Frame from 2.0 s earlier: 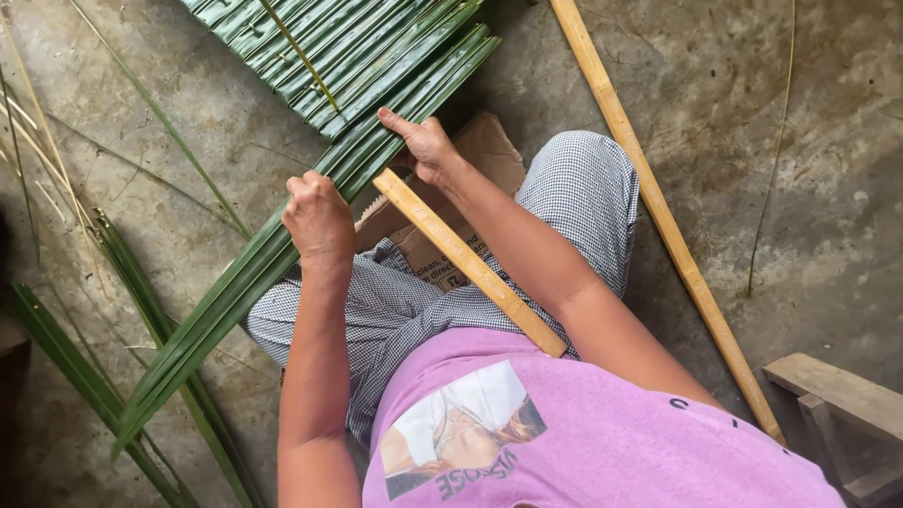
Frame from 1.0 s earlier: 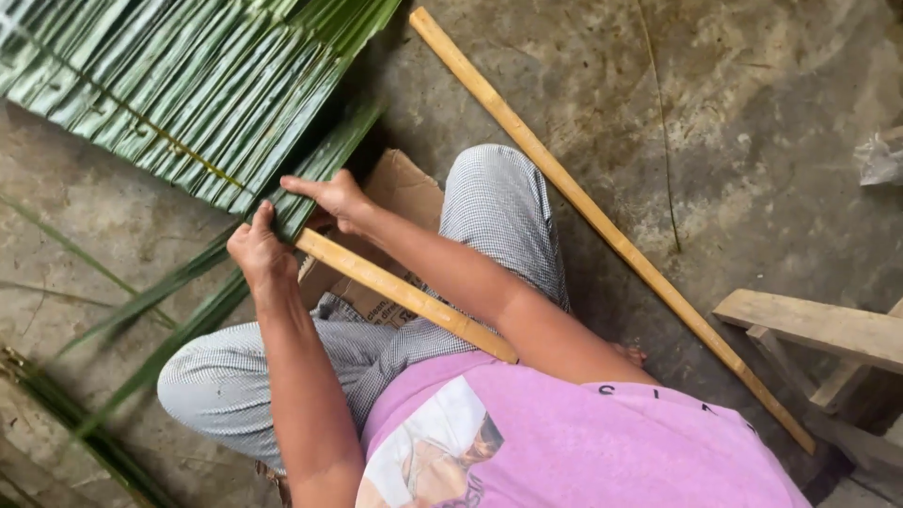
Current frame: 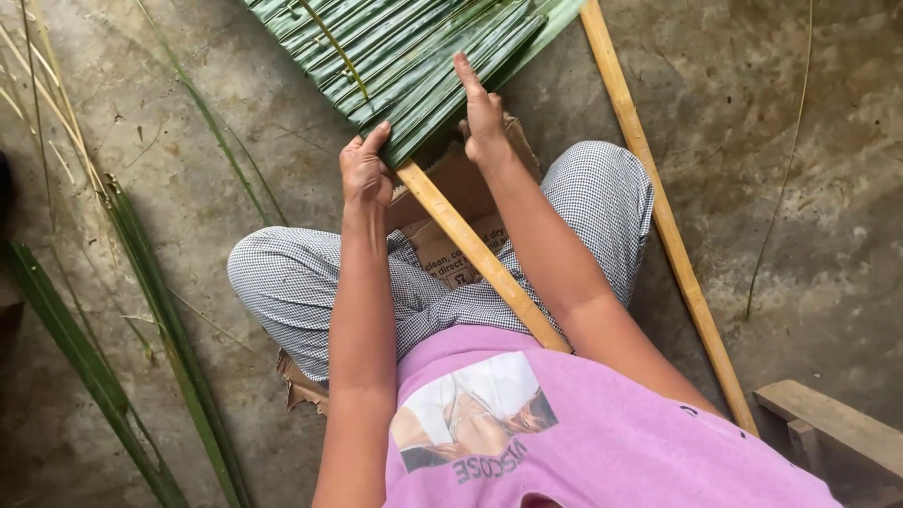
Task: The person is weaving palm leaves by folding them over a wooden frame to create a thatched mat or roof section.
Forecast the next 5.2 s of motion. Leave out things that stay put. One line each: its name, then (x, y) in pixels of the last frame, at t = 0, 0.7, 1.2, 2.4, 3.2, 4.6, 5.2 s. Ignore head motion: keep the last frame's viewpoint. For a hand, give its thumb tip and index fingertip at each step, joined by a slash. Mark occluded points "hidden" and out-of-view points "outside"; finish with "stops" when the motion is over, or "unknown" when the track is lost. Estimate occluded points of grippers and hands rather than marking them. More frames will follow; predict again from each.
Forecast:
long green palm leaves: (444, 96) (448, 105) (451, 113) (448, 116) (446, 110) (449, 118) (442, 104)
left hand: (387, 123)/(378, 126) (386, 125)/(381, 140) (367, 143)/(367, 136) (350, 139)/(354, 135) (347, 135)/(351, 135) (349, 128)/(350, 142) (346, 134)/(356, 129)
right hand: (456, 62)/(455, 63) (448, 76)/(467, 98) (454, 91)/(458, 90) (453, 91)/(466, 133) (453, 86)/(448, 117) (454, 99)/(458, 123) (454, 75)/(453, 103)

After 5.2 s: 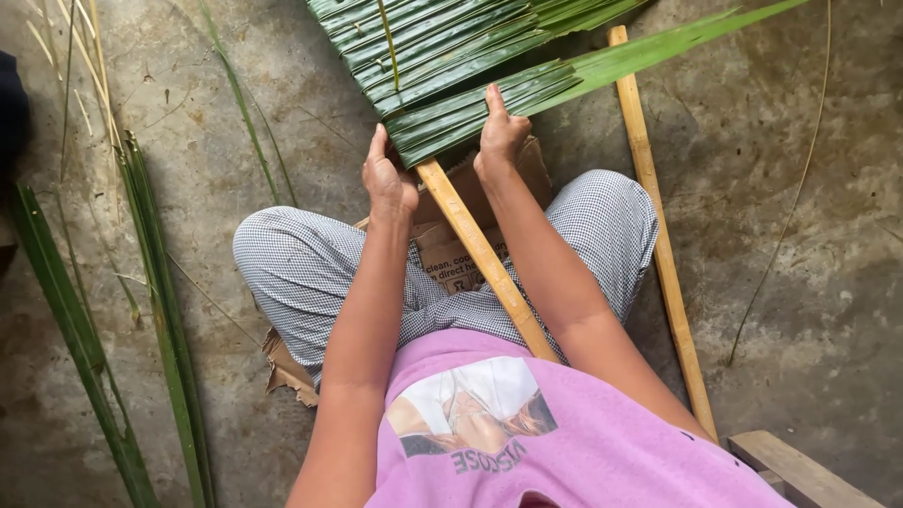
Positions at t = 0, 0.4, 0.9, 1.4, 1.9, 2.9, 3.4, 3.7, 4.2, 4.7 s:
long green palm leaves: (477, 110) (477, 110) (472, 98) (472, 91) (473, 92) (471, 90) (472, 91) (480, 83) (480, 91) (480, 91)
left hand: (380, 124)/(390, 120) (380, 117)/(395, 120) (387, 129)/(387, 124) (384, 118)/(387, 115) (399, 95)/(376, 132) (399, 98)/(402, 119) (396, 101)/(384, 131) (398, 100)/(390, 128) (328, 2)/outside unknown
right hand: (492, 85)/(487, 111) (497, 85)/(482, 125) (488, 73)/(497, 117) (482, 65)/(498, 111) (484, 65)/(501, 114) (483, 59)/(501, 108) (480, 59)/(498, 104) (434, 85)/(442, 103) (429, 94)/(442, 105) (433, 98)/(446, 110)

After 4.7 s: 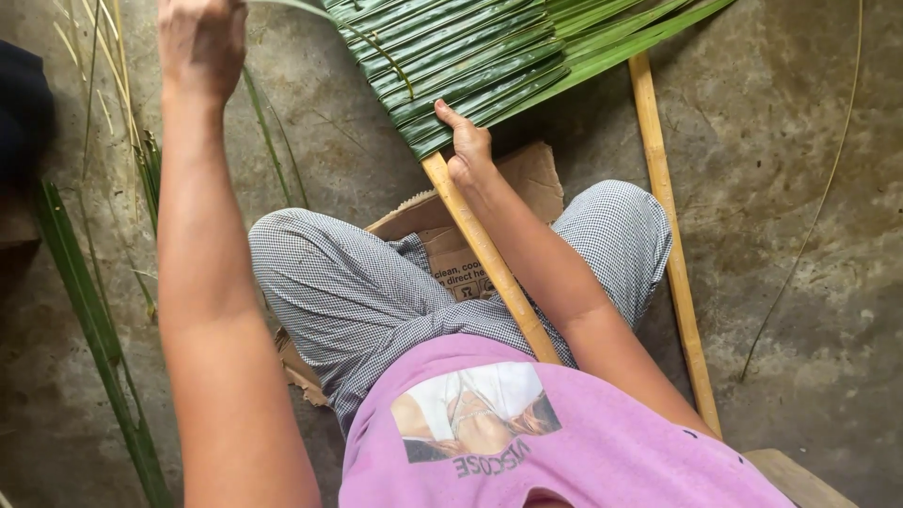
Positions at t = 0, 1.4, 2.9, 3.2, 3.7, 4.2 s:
thin green stitching strip: hidden (360, 49) (402, 52) (412, 55) (398, 55) (408, 52)
right hand: (443, 105)/(456, 117) (430, 98)/(437, 105) (431, 105)/(438, 102) (430, 110)/(436, 103) (431, 100)/(436, 98) (431, 90)/(437, 90)

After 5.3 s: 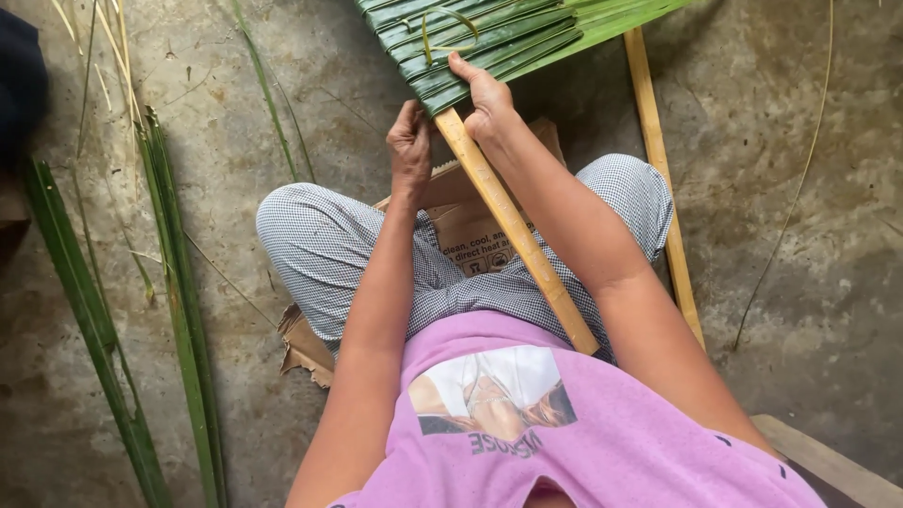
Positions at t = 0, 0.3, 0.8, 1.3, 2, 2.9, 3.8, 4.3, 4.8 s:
long green palm leaves: (508, 56) (507, 60) (506, 62) (508, 64) (503, 65) (500, 65) (490, 66) (492, 69) (486, 61)
thin green stitching strip: (429, 21) (429, 26) (432, 30) (432, 35) (426, 47) (436, 31) (489, 102) (490, 100) hidden
left hand: (430, 112)/(434, 105) (438, 115)/(437, 119) (442, 114)/(442, 112) (444, 110)/(446, 117) (444, 96)/(438, 90) (421, 26)/(451, 27) (499, 158)/(519, 166) (495, 148)/(521, 152) (232, 211)/(229, 194)
right hand: (447, 54)/(452, 63) (447, 58)/(452, 62) (447, 61)/(451, 67) (447, 65)/(451, 76) (444, 71)/(452, 83) (438, 69)/(447, 76) (436, 71)/(440, 65) (436, 56)/(452, 70) (489, 100)/(483, 112)

